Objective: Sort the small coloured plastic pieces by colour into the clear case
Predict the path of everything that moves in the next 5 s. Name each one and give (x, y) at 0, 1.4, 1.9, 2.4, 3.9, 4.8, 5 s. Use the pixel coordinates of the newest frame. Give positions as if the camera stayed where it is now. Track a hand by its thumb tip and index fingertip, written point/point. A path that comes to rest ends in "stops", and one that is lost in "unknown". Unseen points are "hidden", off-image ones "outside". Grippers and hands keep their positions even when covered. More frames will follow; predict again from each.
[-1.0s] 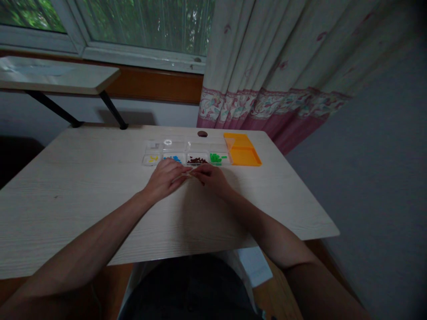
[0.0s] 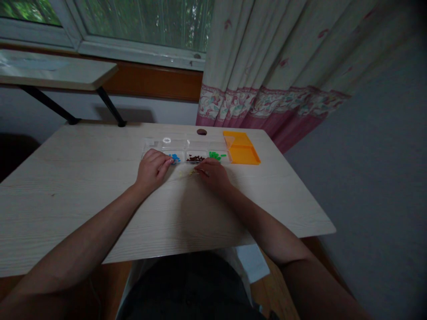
small yellow plastic piece: (171, 160) (156, 153) (148, 150) (146, 149) hidden hidden hidden
small yellow plastic piece: hidden hidden hidden hidden (187, 172) (155, 152) (154, 153)
left hand: (173, 161)/(173, 163) (155, 150)/(156, 156) (148, 146)/(150, 151) (144, 144)/(146, 151) (188, 175)/(184, 174) (154, 149)/(155, 158) (153, 149)/(154, 157)
right hand: (198, 170)/(194, 169) (196, 174)/(196, 173) (196, 173)/(194, 173) (194, 174)/(194, 174) (188, 170)/(188, 173) (188, 180)/(182, 174) (189, 180)/(184, 176)

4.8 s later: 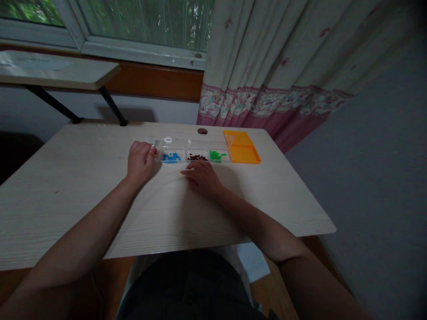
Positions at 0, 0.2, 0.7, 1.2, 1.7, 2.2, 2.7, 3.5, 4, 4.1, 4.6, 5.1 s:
small yellow plastic piece: hidden hidden hidden hidden hidden hidden hidden (188, 170) (148, 148) (149, 147) hidden hidden
left hand: (155, 148)/(156, 156) (154, 147)/(155, 156) (155, 148)/(156, 156) (154, 147)/(156, 155) (153, 147)/(155, 154) (146, 146)/(151, 146) (175, 164)/(179, 159) (184, 174)/(187, 170) (147, 145)/(147, 152) (148, 147)/(146, 153) (147, 149)/(146, 151) (179, 170)/(183, 164)
right hand: (189, 179)/(182, 173) (190, 178)/(185, 175) (186, 177)/(184, 174) (189, 174)/(188, 174) (185, 176)/(184, 176) (194, 169)/(194, 169) (192, 167)/(193, 170) (190, 173)/(187, 175) (213, 152)/(209, 152) (212, 152)/(207, 153) (210, 154)/(206, 154) (203, 167)/(200, 166)

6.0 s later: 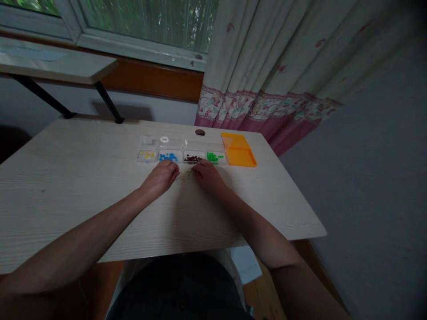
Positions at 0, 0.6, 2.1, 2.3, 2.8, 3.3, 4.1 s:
small cream plastic piece: hidden (184, 171) (226, 148) (233, 153) (235, 150) hidden hidden
left hand: (178, 173)/(178, 174) (183, 165)/(178, 173) (177, 161)/(180, 167) (175, 161)/(179, 167) (179, 171)/(182, 172) (182, 176)/(184, 173) (184, 177)/(184, 178)
right hand: (195, 171)/(191, 171) (190, 174)/(184, 168) (229, 148)/(226, 148) (235, 152)/(232, 153) (238, 149)/(235, 151) (196, 166)/(197, 168) (192, 170)/(192, 172)

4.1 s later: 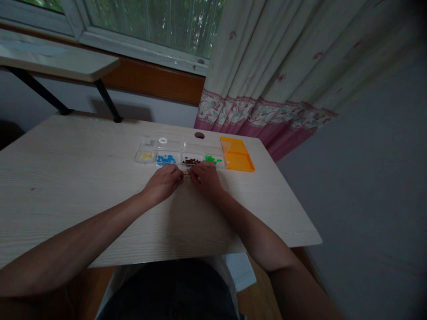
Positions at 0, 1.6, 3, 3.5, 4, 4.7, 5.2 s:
small cream plastic piece: hidden hidden hidden hidden hidden (181, 173) (226, 150)
left hand: (181, 179)/(181, 180) (181, 169)/(178, 176) (181, 182)/(188, 173) (183, 182)/(184, 180) (181, 176)/(179, 179) (181, 172)/(178, 179) (180, 173)/(182, 177)
right hand: (190, 173)/(190, 175) (187, 176)/(182, 174) (221, 155)/(218, 154) (206, 160)/(204, 161) (193, 172)/(190, 171) (185, 177)/(181, 176) (228, 151)/(225, 150)

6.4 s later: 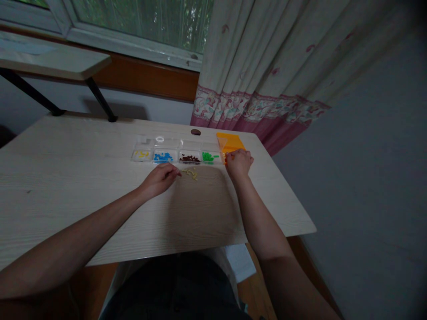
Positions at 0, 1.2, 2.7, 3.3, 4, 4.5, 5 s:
small cream plastic piece: hidden hidden hidden (179, 172) (178, 173) (179, 174) (215, 149)
right hand: (230, 154)/(229, 156) (231, 156)/(227, 154) (195, 170)/(190, 169) (181, 176)/(179, 174) (181, 177)/(179, 176) (182, 177)/(180, 176) (217, 152)/(215, 151)

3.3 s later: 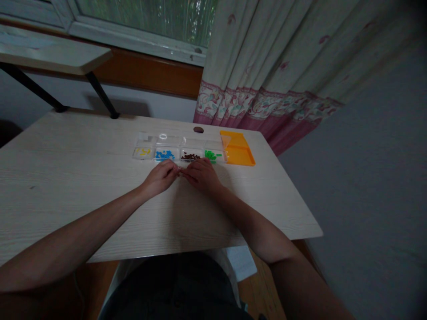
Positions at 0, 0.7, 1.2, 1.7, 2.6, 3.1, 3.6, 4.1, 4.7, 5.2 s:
small cream plastic piece: (180, 171) (179, 171) (180, 172) (218, 147) (230, 155) (231, 155) (230, 154) (229, 156) stops
left hand: (180, 169)/(176, 177) (180, 168)/(177, 177) (180, 169)/(178, 177) (180, 170)/(181, 177) (180, 171)/(181, 178) (180, 171)/(181, 177) (182, 178)/(188, 167) (183, 178)/(185, 174) stops
right hand: (183, 174)/(180, 173) (182, 175)/(180, 175) (183, 175)/(181, 174) (220, 151)/(218, 149) (232, 153)/(232, 155) (233, 154)/(233, 155) (233, 153)/(232, 155) (235, 153)/(233, 153) (196, 181)/(191, 177) (192, 185)/(189, 181)

